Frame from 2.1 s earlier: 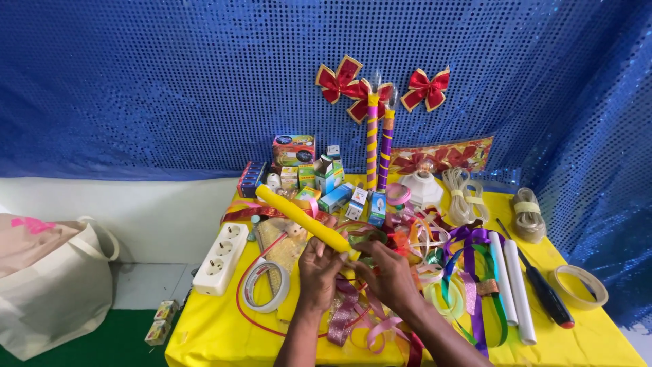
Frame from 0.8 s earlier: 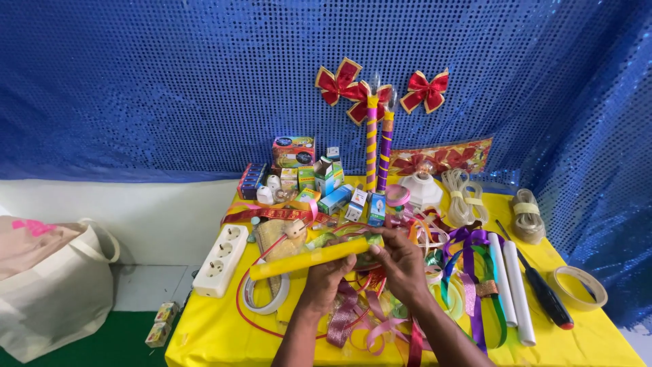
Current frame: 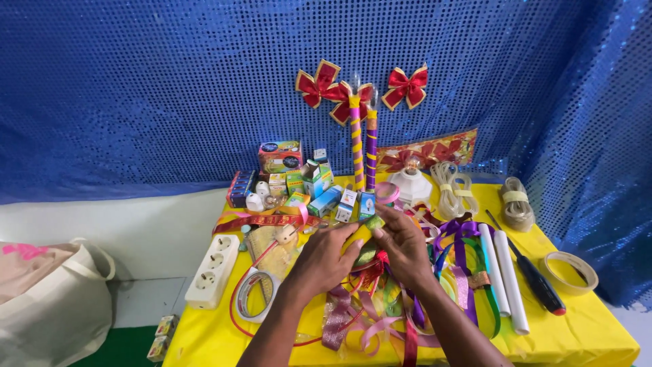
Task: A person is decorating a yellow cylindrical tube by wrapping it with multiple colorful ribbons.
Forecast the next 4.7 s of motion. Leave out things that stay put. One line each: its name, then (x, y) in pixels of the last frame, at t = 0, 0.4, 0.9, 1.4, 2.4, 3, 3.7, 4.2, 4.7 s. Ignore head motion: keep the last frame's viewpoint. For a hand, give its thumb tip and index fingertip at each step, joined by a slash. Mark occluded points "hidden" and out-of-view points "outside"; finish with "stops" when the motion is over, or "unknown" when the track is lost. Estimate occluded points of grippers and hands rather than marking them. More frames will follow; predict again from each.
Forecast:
yellow cylindrical tube: (349, 248) (356, 243) (371, 252) (378, 255) (373, 257) (375, 255) (373, 262) (381, 258) (384, 259)
light green glitter ribbon: (371, 232) (340, 198) (337, 224) (340, 231) (339, 233) (342, 231) (342, 236) (346, 232) (350, 232)
left hand: (361, 240)/(363, 228) (354, 214)/(341, 210) (320, 212)/(318, 206) (338, 226)/(327, 221) (339, 231)/(334, 228) (337, 230)/(335, 230) (342, 237)/(336, 235) (336, 237)/(337, 233) (351, 244)/(349, 248)
right hand: (377, 229)/(374, 204) (347, 276)/(359, 241) (368, 269)/(367, 249) (376, 266)/(371, 254) (371, 271)/(368, 252) (376, 272)/(373, 254) (373, 276)/(369, 260) (383, 277)/(382, 264) (385, 273)/(387, 256)

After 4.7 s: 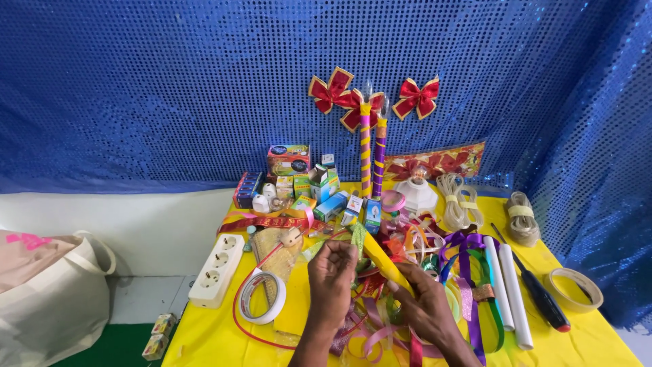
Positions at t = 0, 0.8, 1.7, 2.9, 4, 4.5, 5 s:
yellow cylindrical tube: (388, 269) (389, 270) (385, 269) (383, 283) (370, 261) (365, 252) (367, 260)
light green glitter ribbon: (357, 241) (357, 241) (356, 243) (356, 241) (346, 234) (340, 243) (340, 247)
left hand: (357, 253)/(355, 257) (354, 255)/(354, 259) (371, 259)/(370, 266) (360, 255)/(355, 256) (349, 245)/(345, 247) (344, 253)/(340, 249) (345, 257)/(341, 259)
right hand: (389, 284)/(391, 266) (390, 285)/(391, 268) (388, 287)/(393, 270) (395, 288)/(382, 308) (380, 275)/(371, 268) (373, 267)/(373, 246) (374, 269)/(373, 257)

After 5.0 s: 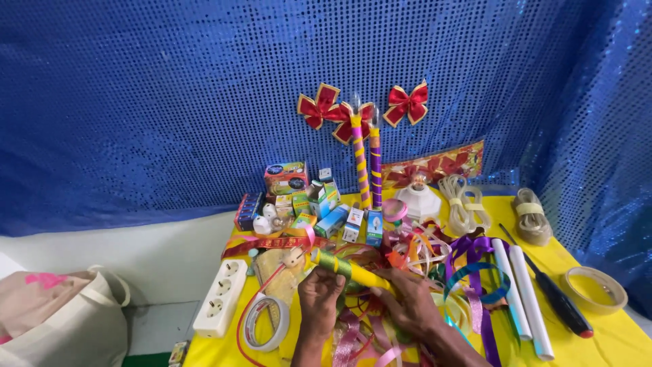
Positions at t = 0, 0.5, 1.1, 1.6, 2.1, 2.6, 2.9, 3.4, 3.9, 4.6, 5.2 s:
yellow cylindrical tube: (367, 278) (365, 278) (360, 278) (355, 278) (353, 278) (347, 279) (346, 280) (328, 278) (331, 277) (348, 279) (353, 278)
light green glitter ribbon: (338, 267) (337, 265) (334, 267) (330, 267) (330, 267) (325, 268) (325, 270) (307, 269) (307, 267) (327, 273) (335, 275)
left hand: (345, 277)/(340, 279) (345, 278)/(340, 279) (339, 277)/(337, 279) (335, 275)/(332, 279) (334, 274)/(334, 279) (329, 273)/(315, 266) (327, 277)/(323, 266) (297, 266)/(296, 261) (303, 266)/(302, 267) (319, 281)/(318, 263) (331, 278)/(325, 265)
right hand: (375, 288)/(374, 274) (375, 288)/(372, 276) (365, 292)/(364, 270) (361, 293)/(362, 269) (357, 295)/(363, 270) (355, 299)/(361, 274) (354, 302)/(359, 279) (388, 283)/(371, 282) (392, 300)/(388, 292) (399, 293)/(394, 288) (404, 287)/(400, 285)

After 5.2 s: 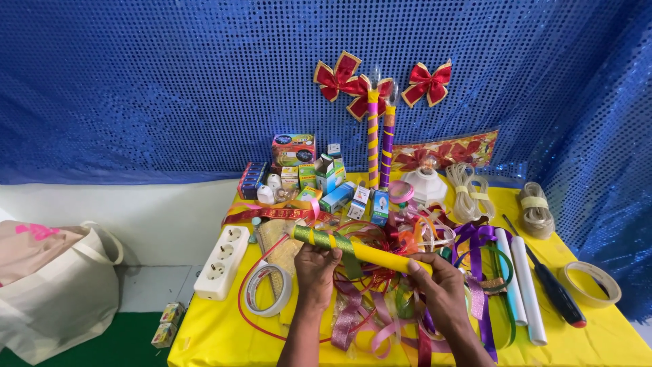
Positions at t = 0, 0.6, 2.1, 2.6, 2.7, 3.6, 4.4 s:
right hand: (411, 265)/(406, 262) (421, 262)/(413, 263) (397, 275)/(393, 275) (396, 279)/(396, 272) (397, 278)/(397, 272) (360, 272)/(354, 269) (361, 271)/(360, 284)

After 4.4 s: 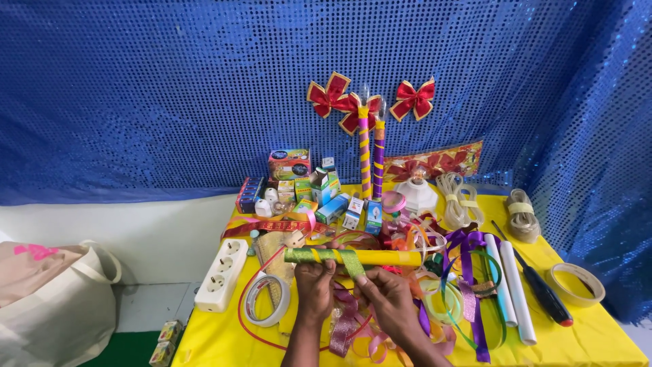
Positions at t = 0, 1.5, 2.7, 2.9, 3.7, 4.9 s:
yellow cylindrical tube: (352, 257) (349, 264) (362, 264) (360, 265) (347, 265) (338, 270)
light green glitter ribbon: (348, 261) (340, 265) (345, 266) (344, 266) (343, 265) (335, 270)
left hand: (332, 261)/(328, 249) (325, 263)/(329, 259) (356, 275)/(348, 255) (352, 274)/(352, 258) (333, 259)/(328, 259) (327, 256)/(329, 259)
right hand: (357, 278)/(356, 291) (361, 274)/(359, 282) (370, 268)/(367, 274) (368, 270)/(365, 279) (362, 279)/(362, 280) (367, 282)/(361, 283)

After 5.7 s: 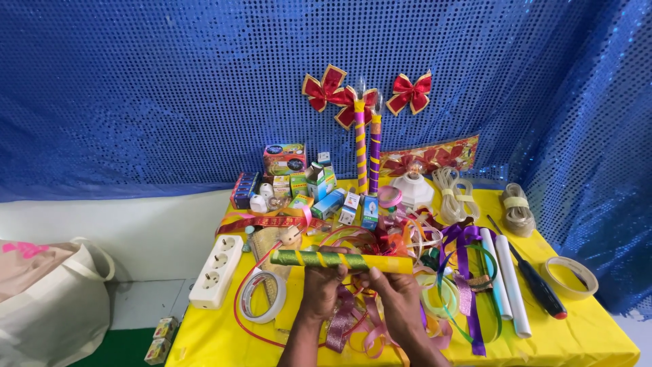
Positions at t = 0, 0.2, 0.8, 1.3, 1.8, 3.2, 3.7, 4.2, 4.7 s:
yellow cylindrical tube: (341, 261) (333, 259) (334, 262) (336, 269) (333, 268) (334, 256) (326, 254) (323, 254) (330, 257)
light green glitter ribbon: (335, 260) (335, 260) (328, 262) (334, 267) (333, 268) (333, 255) (326, 254) (323, 254) (330, 256)
left hand: (346, 268)/(345, 254) (334, 264)/(334, 253) (331, 262)/(333, 257) (331, 257)/(337, 262) (337, 258)/(336, 264) (356, 271)/(345, 248) (344, 262)/(334, 249) (336, 262)/(327, 248) (344, 264)/(336, 250)
right hand: (371, 270)/(362, 279) (360, 279)/(356, 274) (361, 280)/(358, 274) (363, 294)/(362, 273) (385, 278)/(377, 264) (377, 278)/(378, 260) (388, 276)/(372, 267) (365, 290)/(364, 273) (357, 285)/(352, 288)

